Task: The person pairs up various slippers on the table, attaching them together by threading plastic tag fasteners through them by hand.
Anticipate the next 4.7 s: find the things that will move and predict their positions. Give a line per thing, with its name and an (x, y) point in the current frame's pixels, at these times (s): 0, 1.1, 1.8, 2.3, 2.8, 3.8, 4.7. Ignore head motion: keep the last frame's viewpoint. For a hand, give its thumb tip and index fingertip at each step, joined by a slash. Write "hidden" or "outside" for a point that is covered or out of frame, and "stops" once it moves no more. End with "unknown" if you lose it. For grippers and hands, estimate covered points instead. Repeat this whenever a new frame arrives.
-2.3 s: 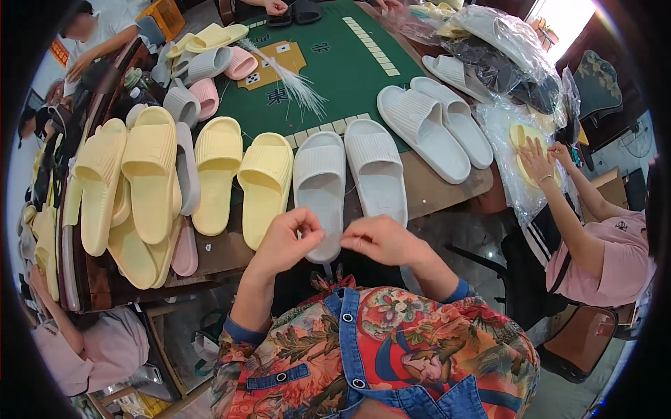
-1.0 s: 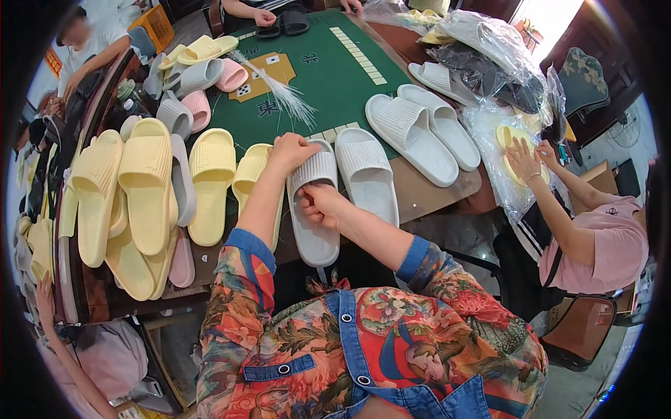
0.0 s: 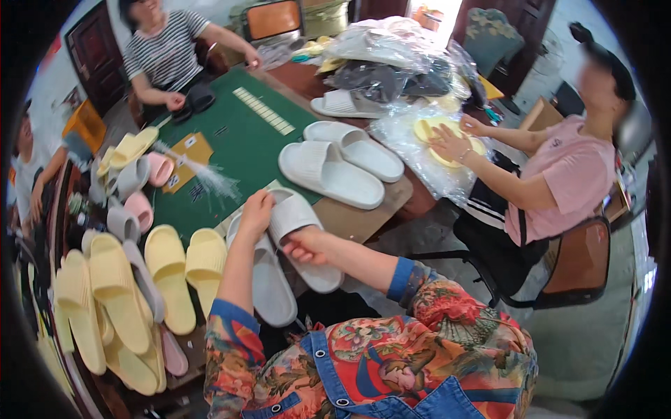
light gray slipper: (303, 239) (300, 220) (290, 221) (292, 231) stops
left hand: (270, 195)/(270, 201) (262, 192)/(265, 195) (247, 189)/(253, 190) (246, 188)/(253, 188) (247, 194)/(250, 197) (249, 211)/(250, 209) (248, 211)/(250, 211)
right hand: (286, 232)/(283, 239) (276, 218)/(276, 218) (283, 223)/(279, 221) (264, 196)/(265, 184) (251, 178)/(254, 180) (251, 204)/(250, 201) (252, 201)/(251, 199)

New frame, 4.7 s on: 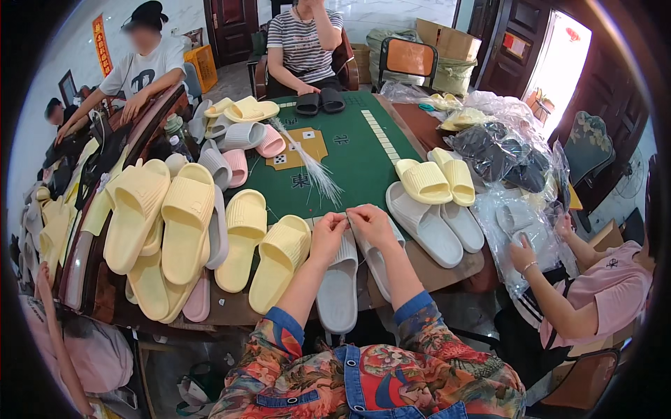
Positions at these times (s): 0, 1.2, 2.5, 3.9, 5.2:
light gray slipper: (337, 279) (337, 279) (328, 248) (263, 233) (229, 234)
light gray slipper: (379, 257) (379, 257) (376, 268) (314, 246) (271, 244)
left hand: (343, 220)/(344, 221) (368, 283)/(366, 271) (358, 258)/(353, 239) (293, 246)/(285, 231) (253, 248)/(240, 223)
right hand: (353, 214)/(351, 211) (441, 243)/(441, 243) (417, 261)/(413, 262) (410, 265)/(411, 267) (458, 178)/(457, 177)

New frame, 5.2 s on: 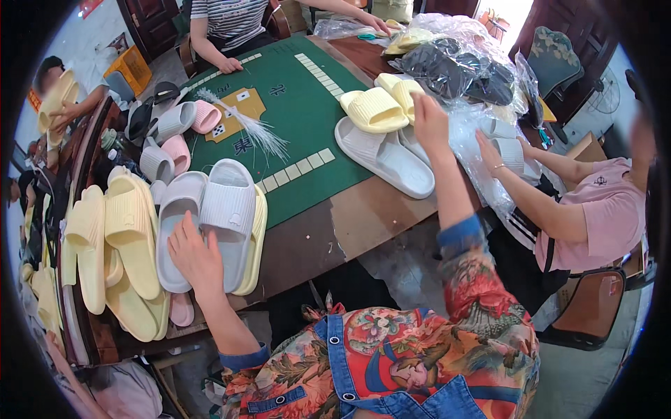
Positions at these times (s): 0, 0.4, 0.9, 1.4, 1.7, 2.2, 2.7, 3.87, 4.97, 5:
pale yellow slipper: (373, 109) (372, 112) (341, 134) (319, 159) (304, 173) (362, 169) (352, 165) (354, 201) stops
pale yellow slipper: (404, 96) (405, 105) (399, 109) (362, 153) (357, 182) (344, 243) (327, 215) (309, 221) stops
left hand: (208, 233)/(187, 213) (241, 247)/(225, 230) (333, 243)/(325, 224) (319, 202)/(302, 191) (345, 228)/(305, 202) (320, 242)/(331, 199) (332, 229)/(313, 199) (343, 248)/(340, 223) (324, 250)/(318, 249) (322, 249)/(316, 247)
right hand: (412, 99)/(411, 98) (388, 83)/(386, 84) (363, 107)/(362, 106) (323, 148)/(330, 148) (322, 173)/(332, 171) (384, 195)/(370, 195) (356, 179)/(349, 177) (382, 197)/(367, 208) (349, 247)/(342, 254) (348, 253)/(343, 261)

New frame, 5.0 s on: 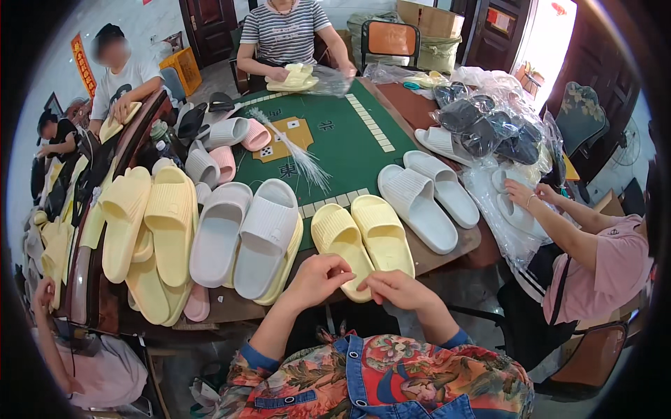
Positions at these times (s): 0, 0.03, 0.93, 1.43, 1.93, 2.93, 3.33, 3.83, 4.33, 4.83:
pale yellow slipper: (383, 237) (383, 237) (383, 237) (383, 237) (383, 237) (385, 239) (392, 229) (392, 226) stops
pale yellow slipper: (342, 249) (342, 249) (345, 251) (343, 252) (347, 250) (349, 263) stops
left hand: (350, 277)/(345, 275) (349, 275)/(344, 273) (330, 205)/(329, 209) (329, 207)/(323, 205) (330, 207)/(326, 214) (370, 199)/(368, 205) (363, 192)/(366, 200) (366, 194)/(371, 197) (363, 194)/(370, 197) (357, 193)/(361, 195)
right hand: (374, 277)/(366, 284) (372, 283)/(365, 290) (340, 229)/(339, 232) (337, 232)/(334, 233) (335, 232)/(335, 226) (376, 238)/(369, 244) (371, 237)/(373, 232) (377, 232)/(368, 236) (365, 229)/(361, 219) (369, 232)/(367, 229)

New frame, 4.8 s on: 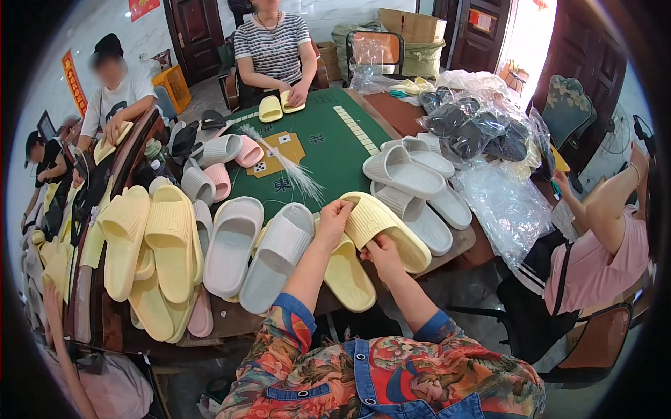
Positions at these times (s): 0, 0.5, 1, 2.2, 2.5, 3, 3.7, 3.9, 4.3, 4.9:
pale yellow slipper: (384, 230) (375, 240) (371, 268) stops
left hand: (350, 203)/(354, 205) (338, 201)/(341, 203) (331, 208)/(334, 209) (336, 226)/(335, 222) (336, 227)/(334, 222) (336, 227)/(334, 224) (335, 228)/(333, 224) (335, 228)/(333, 224) (335, 228)/(332, 224) (355, 236)/(343, 220)
right hand: (364, 240)/(362, 237) (369, 229)/(377, 215) (340, 232)/(341, 221) (343, 220)/(345, 220) (341, 223)/(343, 223) (348, 217)/(349, 219) (342, 223)/(345, 224) (342, 222)/(345, 223) (341, 223)/(344, 224) (350, 220)/(349, 220)

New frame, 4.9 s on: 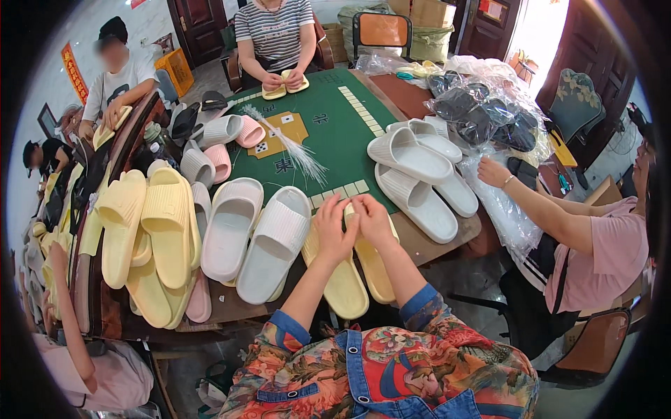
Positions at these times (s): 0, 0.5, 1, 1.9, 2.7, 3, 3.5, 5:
light gray slipper: (231, 229) (231, 229) (231, 229) (227, 227) (65, 202) (76, 239) (84, 232) (84, 232)
light gray slipper: (274, 244) (274, 244) (274, 244) (279, 238) (103, 189) (92, 232) (98, 242) (98, 242)
pale yellow slipper: (374, 255) (380, 244) (383, 244) (366, 244) (367, 241) (362, 243) (367, 243) (278, 218)
pale yellow slipper: (339, 270) (334, 264) (338, 267) (322, 267) (329, 265) (324, 266) (328, 264) (229, 227)
left hand: (357, 218)/(345, 201) (356, 237)/(360, 209) (363, 242)/(354, 209) (258, 230)/(242, 208) (69, 186)/(65, 177) (77, 227)/(75, 218) (70, 245)/(57, 230) (277, 230)/(269, 214)
right hand: (352, 202)/(352, 201) (514, 190)/(507, 178) (574, 234)/(574, 224) (338, 260)/(359, 254) (345, 252)/(362, 252) (340, 254)/(357, 253) (343, 248)/(359, 251) (431, 136)/(439, 135)

